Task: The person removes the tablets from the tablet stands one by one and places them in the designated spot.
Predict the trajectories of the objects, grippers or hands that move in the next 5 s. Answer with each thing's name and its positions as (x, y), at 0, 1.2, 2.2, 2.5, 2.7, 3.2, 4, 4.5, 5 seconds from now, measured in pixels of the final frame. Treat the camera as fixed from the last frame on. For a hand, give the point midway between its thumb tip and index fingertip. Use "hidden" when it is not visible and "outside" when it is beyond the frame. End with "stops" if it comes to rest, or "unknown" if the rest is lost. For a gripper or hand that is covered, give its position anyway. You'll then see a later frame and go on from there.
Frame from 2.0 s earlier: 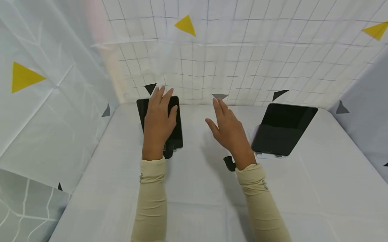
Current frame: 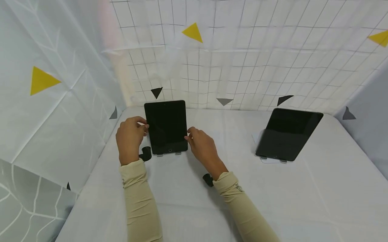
black tablet: (167, 127) (168, 129) (190, 125) (197, 126) (200, 128) (206, 134) (208, 143) (206, 147) (206, 151)
left hand: (151, 125) (151, 126) (174, 120) (181, 121) (184, 122) (190, 127) (194, 136) (193, 140) (192, 144)
right hand: (190, 136) (191, 134) (213, 130) (221, 133) (224, 134) (228, 139) (230, 148) (228, 151) (228, 155)

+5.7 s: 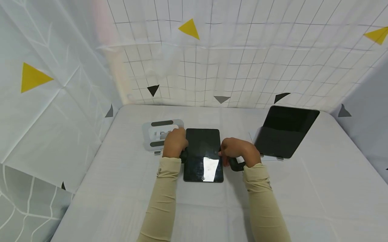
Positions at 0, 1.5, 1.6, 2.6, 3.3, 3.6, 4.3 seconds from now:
left hand: (188, 143) (190, 144) (190, 144) (221, 127) (251, 130) (254, 136) (261, 142)
right hand: (224, 158) (223, 161) (223, 161) (244, 131) (294, 121) (311, 127) (311, 140)

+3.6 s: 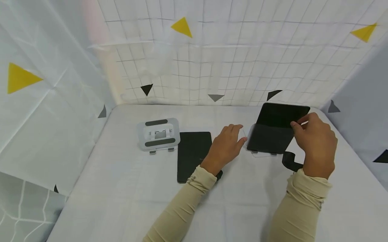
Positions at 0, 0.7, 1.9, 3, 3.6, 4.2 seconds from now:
black tablet: (277, 128) (278, 128) (272, 129) (251, 127) (240, 130) (231, 135)
left hand: (248, 133) (255, 139) (252, 140) (234, 132) (225, 132) (217, 135)
right hand: (302, 123) (302, 136) (301, 132) (278, 129) (264, 130) (253, 135)

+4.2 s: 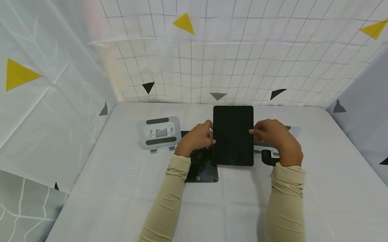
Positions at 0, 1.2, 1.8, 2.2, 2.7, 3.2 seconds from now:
black tablet: (233, 135) (230, 154) (233, 157) (234, 158) stops
left hand: (219, 135) (216, 156) (219, 153) (222, 148) (223, 150) (222, 153)
right hand: (256, 135) (251, 153) (255, 156) stops

